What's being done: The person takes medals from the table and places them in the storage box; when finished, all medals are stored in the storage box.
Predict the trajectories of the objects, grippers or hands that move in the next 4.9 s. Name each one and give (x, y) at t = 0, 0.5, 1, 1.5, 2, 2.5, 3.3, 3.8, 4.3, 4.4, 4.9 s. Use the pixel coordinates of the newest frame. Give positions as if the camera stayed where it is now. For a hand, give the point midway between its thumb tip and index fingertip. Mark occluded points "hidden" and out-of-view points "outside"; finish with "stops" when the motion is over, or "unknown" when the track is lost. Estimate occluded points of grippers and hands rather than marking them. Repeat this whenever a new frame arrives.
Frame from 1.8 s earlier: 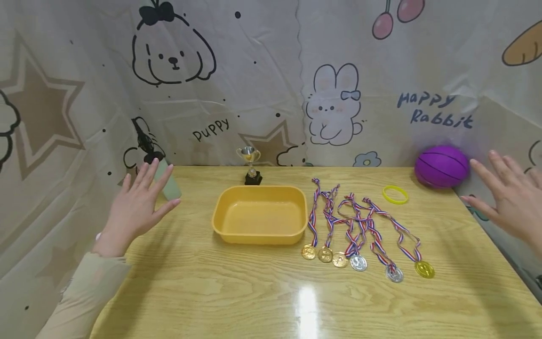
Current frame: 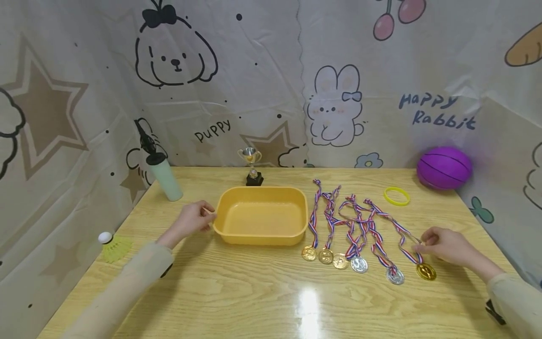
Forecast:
yellow-gold medal with striped ribbon: (426, 271) (426, 271) (427, 271) (421, 270) (420, 268) (418, 260) (410, 246) (408, 216) (360, 195) (341, 190) (285, 193)
right hand: (413, 243) (411, 250) (406, 248) (409, 248) (407, 245) (408, 239) (410, 226) (410, 197) (360, 173) (341, 168) (289, 173)

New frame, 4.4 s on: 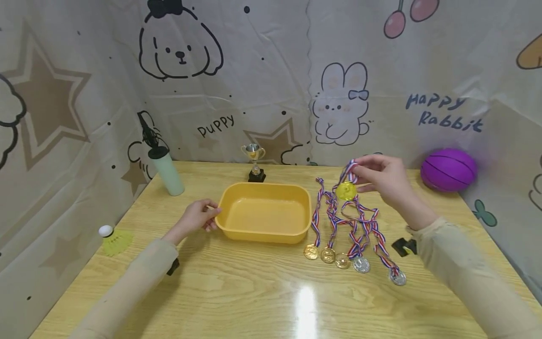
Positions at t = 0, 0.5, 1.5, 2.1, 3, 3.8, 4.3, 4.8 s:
yellow-gold medal with striped ribbon: (346, 190) (289, 191) (278, 222) (278, 226) stops
silver medal with striped ribbon: (398, 277) (398, 277) (398, 277) (398, 277) (398, 277) (398, 277) (390, 275) (396, 262)
right hand: (347, 168) (293, 171) (276, 205) (277, 208) (337, 202) (376, 253) (377, 251) (385, 236)

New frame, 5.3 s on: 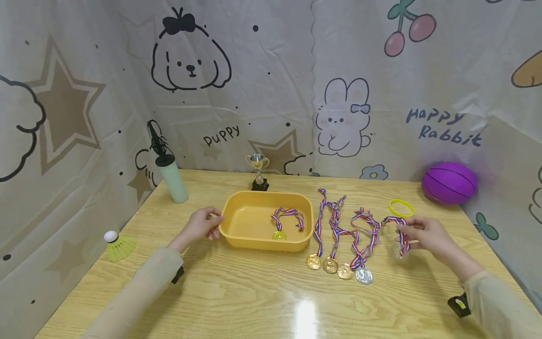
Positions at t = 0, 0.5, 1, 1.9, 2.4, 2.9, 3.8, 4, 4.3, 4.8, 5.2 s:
silver medal with striped ribbon: (401, 250) (396, 230) (383, 208) (303, 204) (291, 223) (290, 232) (292, 235) stops
right hand: (393, 226) (387, 204) (374, 183) (296, 180) (284, 202) (283, 212) (282, 222) (281, 222) (281, 220) (292, 210) (331, 215)

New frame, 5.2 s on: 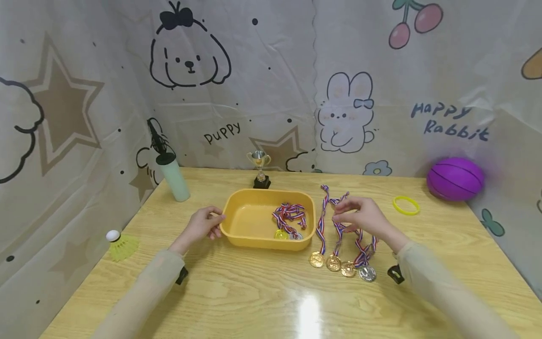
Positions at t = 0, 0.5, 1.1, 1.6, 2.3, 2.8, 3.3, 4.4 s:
right hand: (333, 213) (371, 231) (370, 245) (366, 243) (367, 241) (367, 234) (361, 239) (363, 233)

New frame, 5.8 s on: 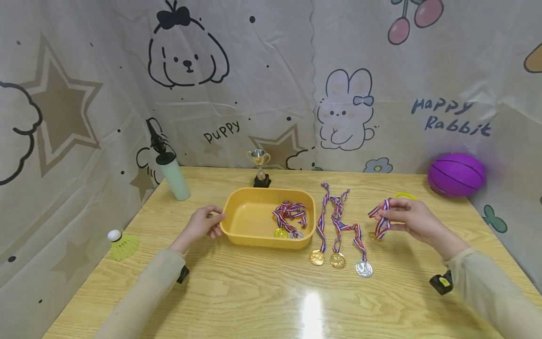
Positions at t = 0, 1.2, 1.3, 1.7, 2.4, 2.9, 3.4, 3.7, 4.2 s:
bronze-gold medal with striped ribbon: (377, 234) (337, 210) (333, 210) (308, 210) (259, 226) (258, 234) stops
right hand: (377, 209) (337, 179) (331, 179) (302, 182) (259, 195) (256, 207) stops

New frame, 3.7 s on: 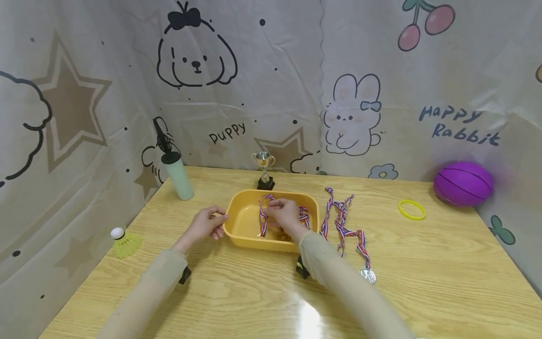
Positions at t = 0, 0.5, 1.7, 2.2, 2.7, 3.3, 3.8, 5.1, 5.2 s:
silver medal with striped ribbon: (368, 276) (368, 276) (368, 276) (368, 276) (368, 277) (371, 281) (375, 276) (375, 233) (377, 230)
right hand: (266, 206) (264, 208) (329, 214) (360, 235) (361, 249) (359, 254) (362, 248) (367, 205) (369, 201)

